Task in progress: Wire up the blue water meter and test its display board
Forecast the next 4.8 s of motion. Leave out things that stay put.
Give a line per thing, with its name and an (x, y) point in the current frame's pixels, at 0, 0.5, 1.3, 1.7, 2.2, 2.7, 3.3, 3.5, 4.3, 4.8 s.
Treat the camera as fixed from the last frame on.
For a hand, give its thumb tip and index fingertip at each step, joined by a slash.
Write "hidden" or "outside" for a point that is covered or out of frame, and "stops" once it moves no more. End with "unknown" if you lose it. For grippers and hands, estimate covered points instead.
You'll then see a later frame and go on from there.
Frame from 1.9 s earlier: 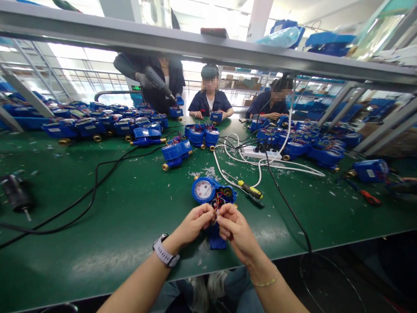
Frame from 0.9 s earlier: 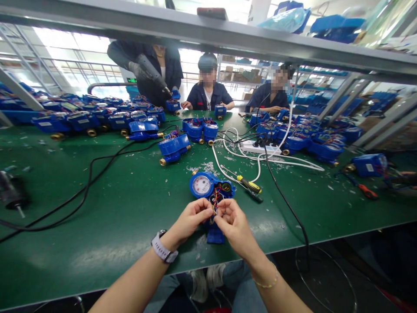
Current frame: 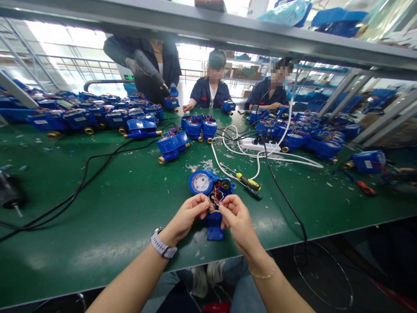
left hand: (212, 202)/(209, 206) (214, 206)/(212, 199) (214, 209)/(212, 199) (213, 208)/(207, 198) (215, 208)/(215, 204) (214, 206)/(207, 212) (213, 203)/(209, 209) (216, 206)/(212, 211) (215, 208)/(212, 210) (215, 209)/(209, 197)
right hand: (218, 204)/(223, 205) (214, 209)/(219, 200) (214, 211)/(217, 205) (214, 211)/(219, 207) (216, 208)/(223, 205) (215, 208)/(221, 207) (216, 211)/(221, 210) (217, 211)/(220, 209) stops

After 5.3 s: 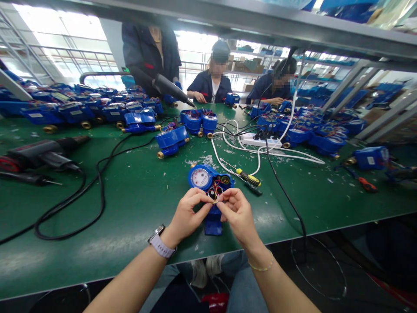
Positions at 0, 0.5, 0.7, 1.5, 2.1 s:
right hand: (216, 202)/(223, 197) (213, 206)/(213, 196) (215, 203)/(214, 196) (217, 202)/(218, 208) (213, 204)/(211, 207)

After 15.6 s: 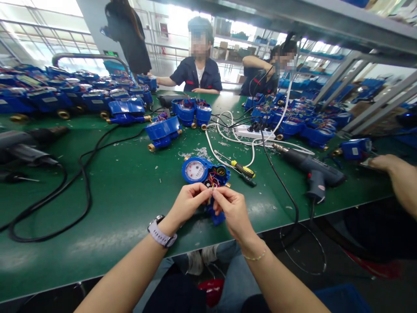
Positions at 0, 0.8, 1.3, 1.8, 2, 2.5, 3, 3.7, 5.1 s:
left hand: (215, 189)/(208, 200) (215, 190)/(209, 194) (215, 186)/(211, 192) (213, 185)/(212, 190) (210, 183)/(211, 188) (211, 190)/(209, 194) (212, 190)/(211, 192) (213, 197)/(209, 194) (212, 196)/(207, 201)

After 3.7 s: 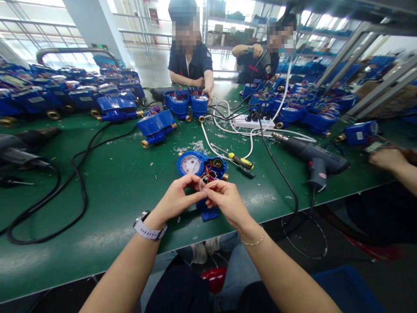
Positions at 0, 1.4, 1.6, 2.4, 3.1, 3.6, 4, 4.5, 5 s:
left hand: (208, 191)/(204, 189) (207, 190)/(202, 196) (206, 187)/(203, 194) (206, 181)/(203, 187) (205, 179)/(202, 185) (206, 178)/(203, 184) (211, 182)/(206, 188) (207, 178)/(203, 185) (207, 180)/(203, 185)
right hand: (203, 189)/(204, 190) (205, 184)/(205, 187) (205, 184)/(205, 188) (205, 183)/(205, 186) (211, 177)/(213, 186) (206, 181)/(209, 187) (207, 182)/(210, 186) (208, 182)/(210, 185) (207, 186)/(209, 188)

